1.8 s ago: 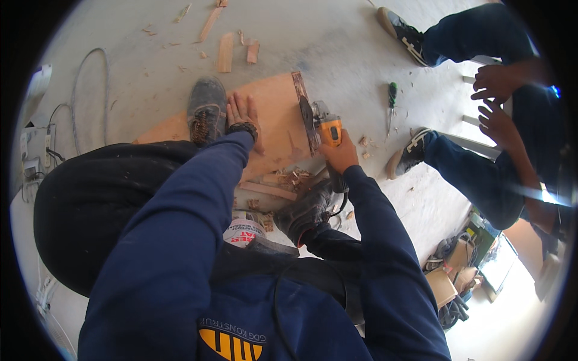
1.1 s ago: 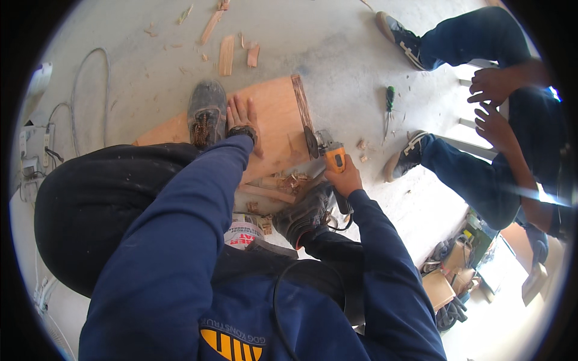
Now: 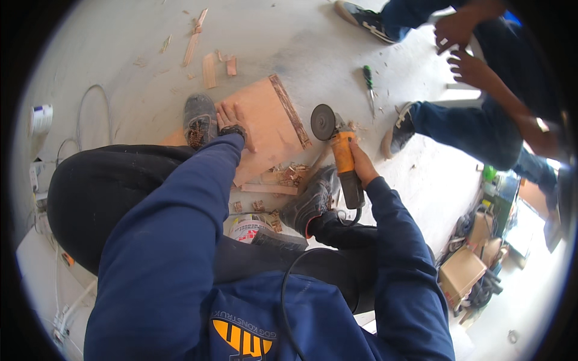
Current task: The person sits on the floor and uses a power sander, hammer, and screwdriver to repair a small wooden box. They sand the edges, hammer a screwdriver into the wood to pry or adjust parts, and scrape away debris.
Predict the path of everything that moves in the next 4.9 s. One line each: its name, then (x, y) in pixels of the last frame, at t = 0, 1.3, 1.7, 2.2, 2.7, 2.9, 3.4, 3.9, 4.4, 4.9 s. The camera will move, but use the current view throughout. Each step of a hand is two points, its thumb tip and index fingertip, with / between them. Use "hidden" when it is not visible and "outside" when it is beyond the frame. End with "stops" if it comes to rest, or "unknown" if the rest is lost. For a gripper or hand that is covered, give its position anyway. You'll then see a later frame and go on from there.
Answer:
orange angle grinder: (342, 152) hidden (341, 245) (336, 244) (349, 244) hidden hidden hidden hidden hidden
grooved plywood board: (248, 131) (248, 131) (248, 131) (248, 131) (248, 131) (248, 131) (248, 131) (248, 131) (251, 143) (313, 133)
green-handled screwdriver: (370, 88) (370, 88) (370, 88) (370, 88) (370, 88) (370, 88) (370, 88) (369, 90) (355, 93) (472, 57)
left hand: (253, 150)/(233, 103) (229, 152)/(225, 136) (226, 152)/(221, 135) (231, 158)/(225, 140) (245, 173)/(238, 153) (254, 172)/(248, 152) (259, 126)/(250, 105) (254, 117)/(237, 89) (272, 113)/(259, 107) (227, 59)/(222, 33)
right hand: (351, 140)/(339, 150) (363, 227)/(362, 222) (343, 242)/(336, 237) (335, 240)/(330, 238) (323, 243)/(323, 250) (349, 252)/(351, 251) (402, 165)/(399, 163) (363, 111)/(371, 109) (343, 101)/(341, 104) (464, 82)/(437, 76)

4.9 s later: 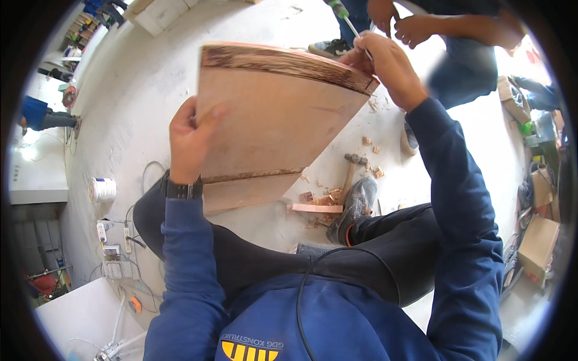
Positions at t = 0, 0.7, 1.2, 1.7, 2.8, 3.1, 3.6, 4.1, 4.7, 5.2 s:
grooved plywood board: (266, 126) (230, 158) (286, 129) (311, 126) (320, 112) stops
green-handled screwdriver: (349, 23) (281, 39) outside (356, 3) outside outside outside outside outside outside
wooden-handled hammer: (350, 178) (350, 178) (350, 178) (350, 178) (350, 178) (349, 178) (350, 179) (349, 177) (368, 162) (495, 127)
left hand: (221, 111)/(218, 101) (167, 141)/(167, 122) (211, 134)/(195, 112) (197, 92)/(179, 43) (332, 10)/(339, 19) (342, 10)/(340, 21) (356, 20)/(352, 32) (350, 24)/(357, 30) (372, 57)/(376, 49) (393, 84)/(393, 63)
right hand: (361, 42)/(350, 55) (314, 69)/(296, 90) (370, 33)/(354, 48) (354, 53)/(346, 67) (353, 173)/(360, 181) (343, 187)/(347, 187) (344, 184)/(346, 184) (336, 183)/(349, 180) (355, 170)/(357, 170) (481, 145)/(480, 135)

